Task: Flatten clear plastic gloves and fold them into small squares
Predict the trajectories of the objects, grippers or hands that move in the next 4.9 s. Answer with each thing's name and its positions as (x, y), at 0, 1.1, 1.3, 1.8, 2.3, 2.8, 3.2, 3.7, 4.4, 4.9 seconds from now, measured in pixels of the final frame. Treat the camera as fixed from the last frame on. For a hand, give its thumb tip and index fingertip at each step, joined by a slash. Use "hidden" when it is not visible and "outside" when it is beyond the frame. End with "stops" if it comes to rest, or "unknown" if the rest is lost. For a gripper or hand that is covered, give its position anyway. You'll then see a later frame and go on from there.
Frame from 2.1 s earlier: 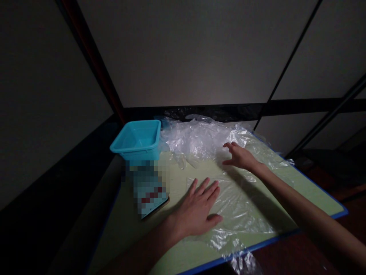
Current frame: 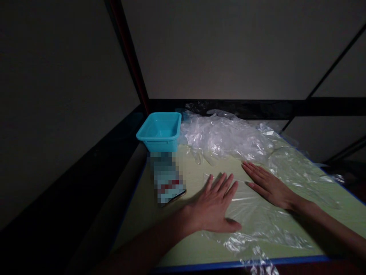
clear plastic glove: (252, 212) (253, 212) (252, 211) (251, 212) (247, 212) (245, 210) stops
left hand: (243, 230)/(237, 183) (247, 207)/(237, 178) (241, 215)/(238, 185) (241, 216)/(238, 187) unknown

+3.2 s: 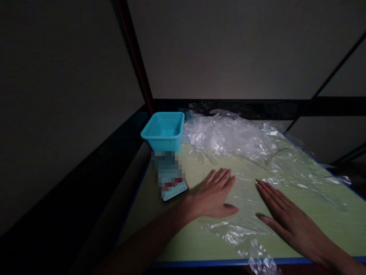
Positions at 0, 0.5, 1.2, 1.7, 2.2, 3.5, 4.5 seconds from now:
clear plastic glove: (247, 209) (247, 209) (250, 210) (249, 208) (242, 210) (245, 210) (281, 210)
left hand: (241, 213)/(237, 178) (281, 214)/(260, 180) (253, 209)/(248, 185) (249, 210)/(246, 185) (246, 204)/(243, 180) (234, 198)/(242, 188) unknown
right hand: (260, 219)/(259, 187) (261, 217)/(259, 188) (260, 217)/(258, 187) (258, 212)/(257, 184) (241, 227)/(243, 192) outside/(249, 230) (298, 150)/(295, 164)

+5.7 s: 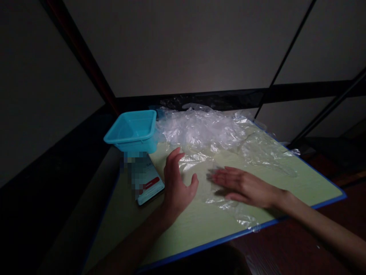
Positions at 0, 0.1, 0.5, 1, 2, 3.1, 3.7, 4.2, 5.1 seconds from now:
clear plastic glove: (210, 187) (209, 189) (211, 192) (213, 197) (218, 193) (218, 190) (216, 188) (221, 189) (219, 189)
left hand: (193, 174)/(187, 157) (196, 177)/(197, 164) (208, 189)/(204, 169) (214, 196)/(208, 173) (210, 195)/(207, 173) (208, 197)/(207, 173) (214, 201)/(207, 173) (222, 166)/(217, 153) (209, 174)/(206, 160)
right hand: (225, 198)/(211, 183) (224, 220)/(208, 195) (225, 216)/(208, 194) (225, 212)/(210, 186) (231, 204)/(229, 185) (220, 175)/(214, 159) (213, 172)/(207, 155) (218, 168)/(211, 153) (218, 168)/(210, 154)

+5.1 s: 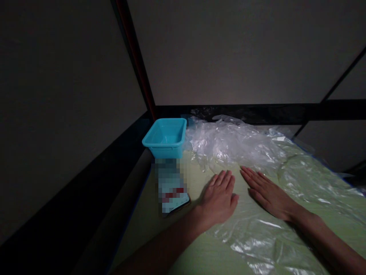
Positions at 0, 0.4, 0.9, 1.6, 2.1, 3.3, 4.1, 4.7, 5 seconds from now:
clear plastic glove: (252, 218) (250, 220) (252, 219) (252, 223) (255, 223) (261, 225) (266, 231) (269, 230) (259, 223)
left hand: (239, 196)/(235, 178) (237, 198)/(232, 178) (234, 191)/(231, 175) (249, 213)/(246, 193) (254, 223)/(244, 192) (249, 221)/(238, 188) (307, 236)/(288, 202) (262, 217)/(252, 191) (242, 209)/(237, 185)
right hand: (248, 189)/(240, 172) (248, 190)/(240, 171) (254, 186)/(244, 167) (256, 210)/(247, 184) (267, 231)/(263, 201) (283, 236)/(280, 204) (287, 234)/(287, 206) unknown

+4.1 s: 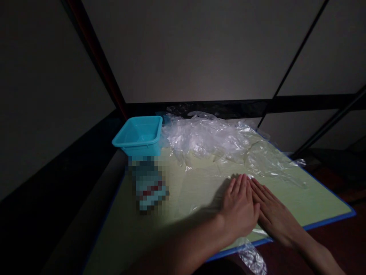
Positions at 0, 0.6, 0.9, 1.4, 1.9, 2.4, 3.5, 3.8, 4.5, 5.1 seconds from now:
clear plastic glove: (233, 206) (235, 204) (228, 201) (221, 197) (225, 199) (222, 201) (225, 205) (227, 205) (228, 201) (227, 201)
left hand: (260, 202)/(249, 180) (230, 196)/(223, 176) (215, 193)/(211, 174) (212, 186)/(207, 168) (213, 189)/(207, 168) (263, 215)/(250, 184) (215, 202)/(208, 175) (214, 206)/(209, 177) (209, 208)/(203, 176) (219, 184)/(213, 167)

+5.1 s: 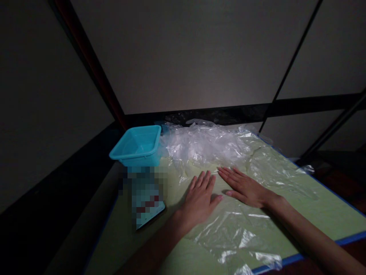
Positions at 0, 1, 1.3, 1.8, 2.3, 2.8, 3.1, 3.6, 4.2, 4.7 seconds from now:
clear plastic glove: (230, 216) (226, 215) (226, 214) (225, 214) (226, 218) (225, 219) (222, 218) (220, 219) (222, 220) (219, 220)
left hand: (221, 197)/(214, 177) (194, 182)/(198, 176) (194, 182)/(199, 175) (197, 184)/(203, 173) (203, 193)/(208, 184) (214, 216)/(207, 186) (211, 216)/(204, 187) (210, 215)/(204, 186) (239, 215)/(222, 185) (214, 206)/(204, 181)
right hand: (226, 195)/(218, 173) (229, 185)/(222, 173) (230, 184)/(221, 171) (228, 177)/(227, 173) (229, 199)/(221, 181) (226, 218)/(211, 184) (226, 228)/(210, 188) unknown

